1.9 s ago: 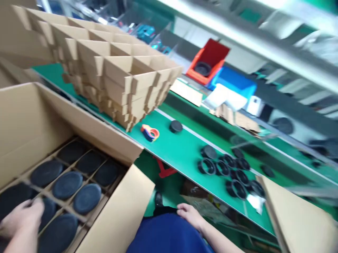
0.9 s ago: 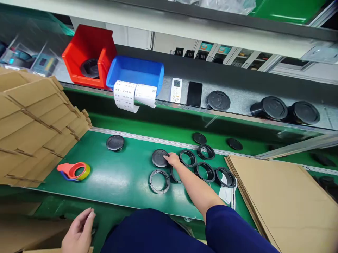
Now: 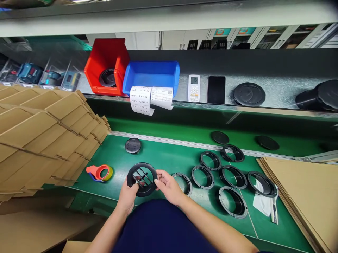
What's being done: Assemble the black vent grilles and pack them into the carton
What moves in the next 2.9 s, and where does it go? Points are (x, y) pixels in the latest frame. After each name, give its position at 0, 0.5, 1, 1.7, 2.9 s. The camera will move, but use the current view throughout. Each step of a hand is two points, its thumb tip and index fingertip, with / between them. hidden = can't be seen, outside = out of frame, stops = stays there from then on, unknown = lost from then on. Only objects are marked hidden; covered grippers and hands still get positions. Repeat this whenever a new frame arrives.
round black vent grille: (142, 179) (141, 183) (140, 183) (145, 193) (146, 196)
left hand: (143, 182)/(141, 174) (136, 187)/(132, 173) (138, 189)/(124, 172) (132, 198)/(131, 197) (131, 198)/(129, 197)
right hand: (154, 179)/(153, 174) (152, 181)/(151, 176) (155, 187)/(152, 180) (161, 185)/(157, 187) (161, 186)/(157, 188)

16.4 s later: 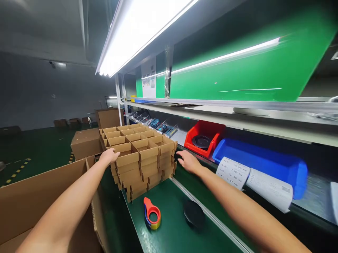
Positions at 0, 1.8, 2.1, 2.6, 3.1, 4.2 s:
cardboard divider grid: (136, 139) outside outside outside outside outside
right hand: (179, 159)/(176, 154) (124, 197)/(124, 192) outside outside outside outside

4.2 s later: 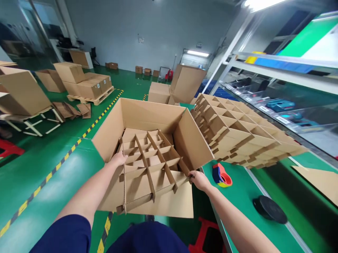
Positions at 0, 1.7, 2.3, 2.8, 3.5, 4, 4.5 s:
cardboard divider grid: (151, 169) (150, 164) (150, 162) (148, 162) (149, 163) (148, 163) (149, 160)
left hand: (129, 155)/(124, 152) (137, 150)/(135, 148) (135, 144)/(135, 143) stops
right hand: (194, 177)/(189, 176) (172, 177)/(174, 182) (168, 180)/(174, 182) (169, 182)/(174, 184) (171, 182)/(176, 183) (181, 185)/(190, 193) (181, 158)/(188, 155)

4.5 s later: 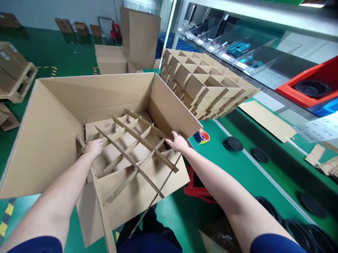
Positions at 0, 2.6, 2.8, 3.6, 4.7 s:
cardboard divider grid: (132, 156) (175, 131) (192, 141) (235, 198) (256, 192)
right hand: (166, 139)/(172, 131) (199, 146)/(191, 145) (220, 158)/(210, 157) (291, 240)/(282, 240) (313, 238)/(303, 237)

